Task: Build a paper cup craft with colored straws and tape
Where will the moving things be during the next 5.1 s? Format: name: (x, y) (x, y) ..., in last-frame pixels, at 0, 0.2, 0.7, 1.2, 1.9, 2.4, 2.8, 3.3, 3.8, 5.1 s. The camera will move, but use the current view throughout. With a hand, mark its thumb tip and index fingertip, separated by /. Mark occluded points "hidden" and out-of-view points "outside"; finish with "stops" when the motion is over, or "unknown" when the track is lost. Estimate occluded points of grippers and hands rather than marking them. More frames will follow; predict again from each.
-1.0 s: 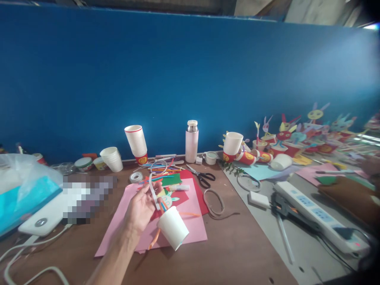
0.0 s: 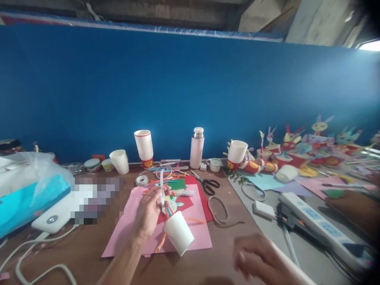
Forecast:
white paper cup with colored straws: (178, 232) (178, 232) (178, 230) (178, 229) (176, 224) (176, 218) (174, 218) (175, 218) (172, 205) (177, 217)
white tape strip: (162, 188) (166, 184) (165, 179) (169, 180) (176, 175) (179, 171) stops
left hand: (163, 190)/(166, 188) (166, 192)/(169, 190) (165, 191)/(168, 191) (166, 191)/(172, 194) (178, 189)/(179, 198) (179, 182)/(179, 188) (181, 183)/(180, 189) (181, 183)/(181, 188) (178, 183)/(178, 188) (175, 177)/(178, 177)

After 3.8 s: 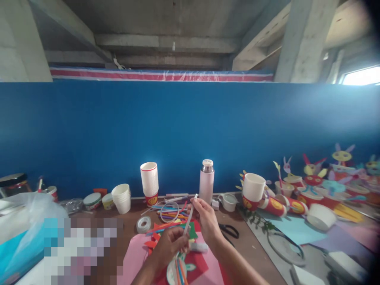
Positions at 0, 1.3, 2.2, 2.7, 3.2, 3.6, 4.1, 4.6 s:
white paper cup with colored straws: (182, 274) outside outside outside outside (174, 280) (170, 265) (168, 272)
white tape strip: (190, 215) (192, 218) (203, 216) (202, 221) (201, 223) (204, 226) (198, 232) (197, 234)
left hand: (189, 236)/(189, 243) (185, 226)/(189, 223) (179, 264)/(171, 275) (189, 268)/(182, 279) (200, 264)/(196, 267) (182, 230)/(182, 231) (177, 222)/(176, 221) (178, 227)/(176, 226)
right hand: (195, 199)/(191, 202) (194, 193)/(190, 196) (198, 189)/(195, 192) (194, 194)/(191, 198) (195, 193)/(190, 199) (192, 202)/(190, 206) (186, 211)/(186, 218) (184, 211)/(185, 218)

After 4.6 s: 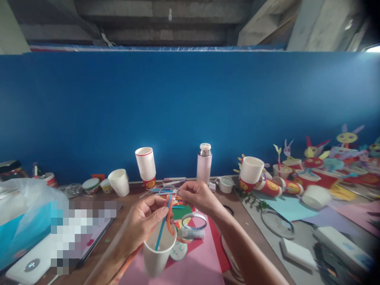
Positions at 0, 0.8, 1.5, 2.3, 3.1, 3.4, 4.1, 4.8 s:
white paper cup with colored straws: (159, 249) (162, 248) (163, 248) (158, 242) (167, 225) (168, 224) (172, 214) (162, 232)
white tape strip: (190, 214) (189, 216) (188, 217) (189, 215) (183, 217) stops
left hand: (170, 208)/(169, 208) (172, 206)/(173, 203) (172, 205)/(173, 195) (170, 203)/(171, 196) (169, 202)/(173, 196) (168, 201)/(173, 197) (164, 208)/(178, 190) (166, 197)/(171, 191)
right hand: (178, 193)/(179, 200) (175, 197)/(174, 203) (175, 198)/(173, 204) (176, 198)/(177, 204) (175, 197)/(172, 204) (175, 197)/(173, 205) (176, 191)/(175, 196) (176, 194)/(175, 200)

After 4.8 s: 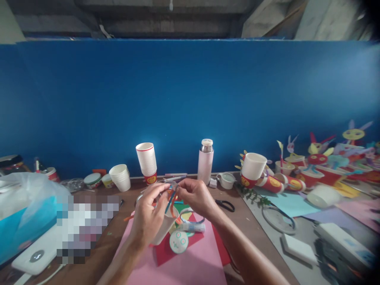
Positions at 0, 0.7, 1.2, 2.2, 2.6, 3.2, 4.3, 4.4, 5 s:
white paper cup with colored straws: (163, 226) (156, 231) (153, 232) (157, 236) (158, 232) (158, 226) (152, 236) (152, 236) (158, 225)
white tape strip: (185, 210) (184, 211) (184, 214) (184, 215) (182, 216) (184, 213) (186, 213) (186, 213) (179, 218)
left hand: (167, 193)/(172, 187) (173, 194)/(177, 191) (172, 192)/(175, 192) (170, 194)/(172, 194) (169, 196)/(174, 188) (165, 193)/(171, 188) (168, 195)/(169, 198) (168, 195)/(169, 197) (166, 194)/(168, 193)
right hand: (178, 189)/(176, 196) (175, 193)/(172, 199) (175, 195)/(170, 199) (178, 196)/(174, 203) (176, 195)/(171, 198) (176, 192)/(173, 198) (174, 196)/(174, 203) (174, 196)/(175, 203) (171, 195)/(172, 202)

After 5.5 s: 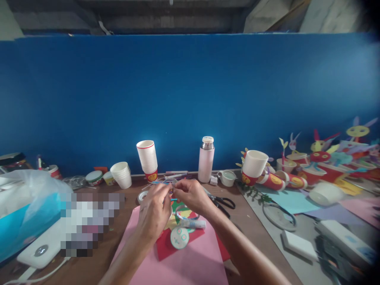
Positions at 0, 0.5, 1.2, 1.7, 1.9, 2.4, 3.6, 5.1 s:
white paper cup with colored straws: (158, 222) (157, 222) (149, 227) hidden hidden hidden (156, 222) (167, 214)
white tape strip: (180, 215) (182, 213) (180, 214) (178, 213) (178, 214) (178, 213) (179, 212) (181, 208)
left hand: (168, 192)/(175, 185) (165, 190)/(171, 184) (167, 190)/(169, 189) (165, 191)/(168, 189) (167, 191)/(169, 190) (168, 192)/(175, 188) (171, 192)/(172, 193) (166, 194)/(178, 189)

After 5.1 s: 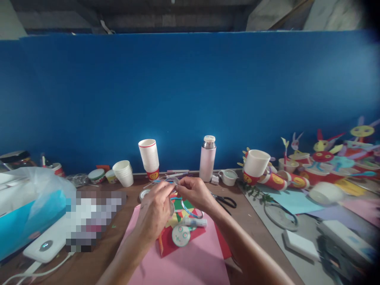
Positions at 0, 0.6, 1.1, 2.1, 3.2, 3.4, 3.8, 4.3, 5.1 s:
white paper cup with colored straws: (169, 212) (163, 225) (149, 226) (145, 224) (133, 223) (144, 224) (162, 226) (178, 213) (187, 223)
left hand: (168, 192)/(179, 187) (174, 189)/(177, 183) (167, 189)/(170, 182) (164, 187)/(167, 183) (169, 190)/(174, 189) (168, 191)/(176, 185) (169, 190)/(178, 184) (173, 189)/(180, 181) (177, 193)/(176, 187)
right hand: (177, 188)/(177, 193) (176, 188)/(176, 194) (180, 179)/(174, 193) (174, 189)/(171, 184) (176, 189)/(174, 191) (177, 188)/(175, 190) (178, 187)/(176, 188) (182, 182)/(179, 184) (180, 186)/(180, 188)

